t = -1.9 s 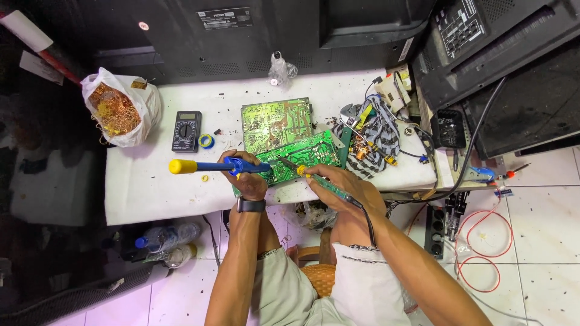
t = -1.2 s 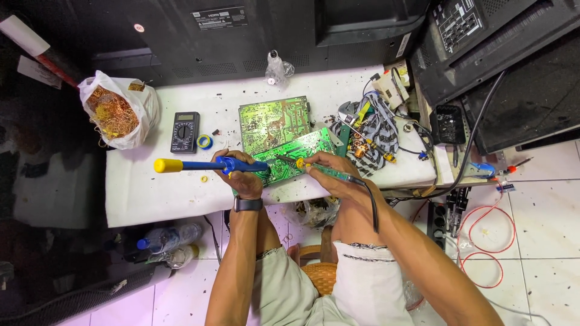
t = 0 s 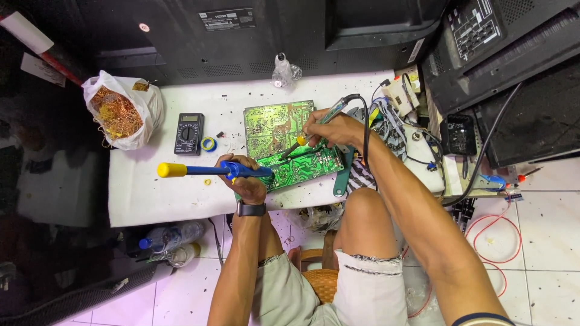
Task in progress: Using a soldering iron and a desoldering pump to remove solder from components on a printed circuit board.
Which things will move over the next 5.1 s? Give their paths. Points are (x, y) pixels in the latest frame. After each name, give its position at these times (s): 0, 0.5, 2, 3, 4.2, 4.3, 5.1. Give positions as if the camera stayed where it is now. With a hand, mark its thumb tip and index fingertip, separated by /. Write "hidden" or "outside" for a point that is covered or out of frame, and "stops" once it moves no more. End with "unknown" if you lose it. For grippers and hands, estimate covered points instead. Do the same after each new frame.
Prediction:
blue and yellow desoldering pump: (221, 170) (213, 179) (220, 186) (222, 182) (225, 181) stops
green-handled soldering iron: (314, 129) (326, 149) (315, 190) stops
left hand: (238, 184)/(231, 156) (229, 189)/(221, 163) (239, 196)/(228, 168) (240, 194)/(230, 165) (243, 195)/(233, 164) stops
right hand: (308, 131)/(306, 134) (321, 151)/(316, 146) (314, 194)/(306, 184) stops

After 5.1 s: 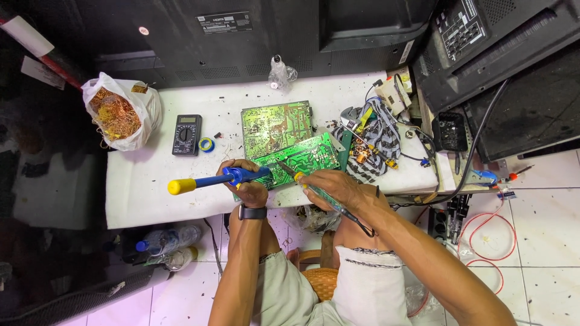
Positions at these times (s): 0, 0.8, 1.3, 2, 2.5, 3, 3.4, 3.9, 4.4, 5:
green-handled soldering iron: (311, 187) (318, 170) (318, 170) (318, 169) (315, 164) (312, 162) (312, 165) (315, 171) (317, 170) (313, 167)
right hand: (309, 188)/(302, 183) (314, 169)/(308, 164) (314, 168)/(309, 163) (317, 166)/(311, 162) (309, 163)/(304, 157) (306, 163)/(299, 157) (306, 163)/(300, 158) (313, 172)/(305, 165) (314, 168)/(308, 163) (308, 166)/(302, 160)

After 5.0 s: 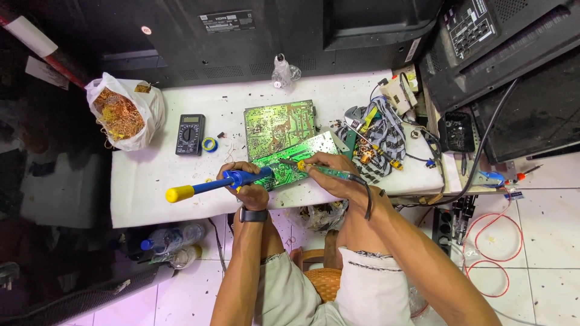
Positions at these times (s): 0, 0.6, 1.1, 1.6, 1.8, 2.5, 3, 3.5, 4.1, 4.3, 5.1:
blue and yellow desoldering pump: (225, 182) (224, 181) (225, 180) (225, 180) (225, 180) (226, 181) (217, 157) (226, 144) (243, 159) (208, 156) (223, 153)
green-handled soldering iron: (316, 168) (316, 168) (316, 169) (318, 172) (318, 172) (320, 172) (320, 173) (319, 172) (342, 156) (338, 158) (336, 160)
left hand: (242, 194)/(231, 165) (241, 192)/(230, 164) (243, 192)/(232, 163) (243, 192)/(232, 163) (243, 192)/(232, 162) (244, 193)/(233, 163) (229, 172)/(226, 143) (240, 156)/(234, 132) (266, 168)/(253, 141) (233, 165)/(214, 140) (279, 187)/(255, 147)
right hand: (311, 168)/(305, 161) (312, 167)/(305, 161) (313, 168)/(306, 163) (315, 171)/(308, 164) (315, 171)/(308, 164) (315, 171)/(309, 165) (315, 175)/(311, 168) (317, 174)/(310, 168) (344, 154)/(337, 146) (336, 156)/(332, 148) (330, 157)/(327, 149)

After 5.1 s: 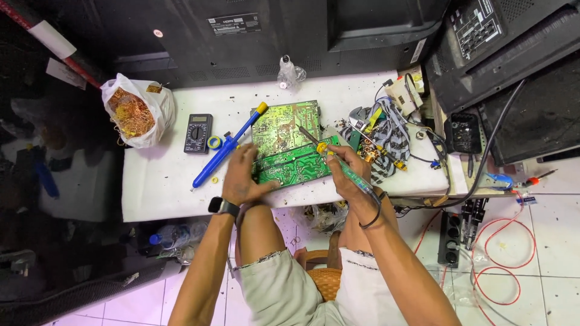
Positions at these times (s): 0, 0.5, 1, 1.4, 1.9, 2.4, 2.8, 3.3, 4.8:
green-handled soldering iron: (333, 158) (363, 150) (303, 142) (292, 124) (292, 161) stops
long rectangular circuit board: (292, 167) (291, 180) (188, 282) (190, 311) (212, 295) (205, 286) (223, 269) (224, 268) (208, 282)
yellow and black screwdriver: (382, 150) (382, 150) (382, 150) (382, 150) (382, 150) (381, 146) (394, 146) (347, 228) (309, 252)
left hand: (280, 185)/(258, 146) (271, 205)/(257, 167) (224, 302)/(187, 272) outside/(216, 296) (248, 324)/(245, 285) (223, 279)/(258, 231) (230, 257)/(266, 214) (224, 242)/(269, 207) (242, 247)/(266, 223)
right hand: (330, 157)/(328, 148) (360, 148)/(360, 137) (300, 156)/(293, 144) (309, 138)/(285, 124) (328, 168)/(308, 148) (383, 156)/(381, 148) (392, 160)/(393, 150) (344, 231)/(340, 221) (330, 268)/(314, 257)

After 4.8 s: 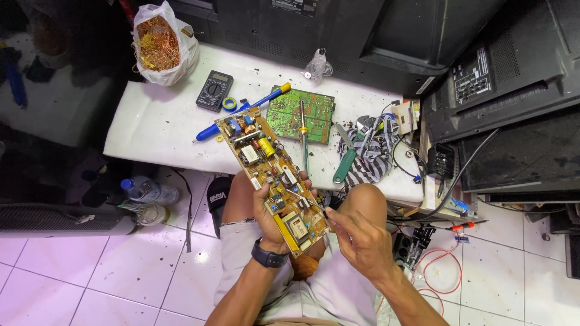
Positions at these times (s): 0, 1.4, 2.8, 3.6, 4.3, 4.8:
long rectangular circuit board: (273, 180) (285, 173) (286, 183) (302, 162) (303, 121) (305, 120)
yellow and black screwdriver: (319, 209) (340, 212) (328, 235) (335, 179) (328, 136) (330, 137)
left hand: (268, 184)/(295, 170) (293, 194)/(270, 165) (279, 188)/(313, 172) (281, 142)/(301, 144) (278, 110)/(284, 107) (282, 103)/(294, 106)
right hand: (338, 224)/(329, 210) (318, 225)/(326, 220) (314, 239)/(322, 234) (316, 187)/(326, 185) (311, 141)/(322, 141) (312, 140)/(323, 141)

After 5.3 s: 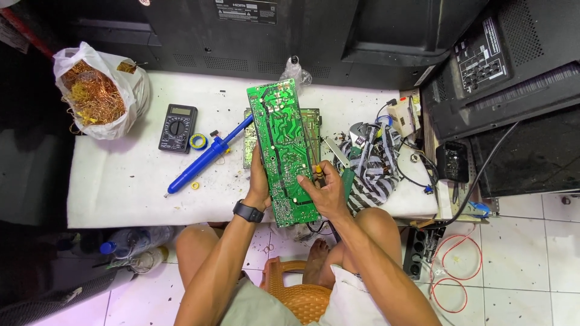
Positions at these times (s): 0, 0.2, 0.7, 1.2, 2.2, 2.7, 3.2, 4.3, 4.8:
long rectangular circuit board: (285, 152) (282, 153) (278, 156) (253, 171) (271, 156) (277, 148) (282, 147) stops
yellow and black screwdriver: (316, 168) (314, 169) (311, 171) (357, 152) hidden hidden hidden hidden hidden
left hand: (260, 138)/(283, 138) (257, 139)/(281, 140) (243, 143)/(246, 140) (240, 161)/(244, 177) (225, 171)/(259, 161) (263, 171)/(259, 158) (286, 191)/(280, 168) (287, 198)/(277, 164) (284, 199)/(273, 161)
right hand: (300, 177)/(311, 174) (298, 179)/(311, 177) (296, 182)/(307, 179) (354, 162)/(359, 147) (315, 193)/(302, 175) (324, 184)/(312, 166) (324, 177)/(311, 157) (325, 178)/(312, 160) (319, 189)/(307, 166)

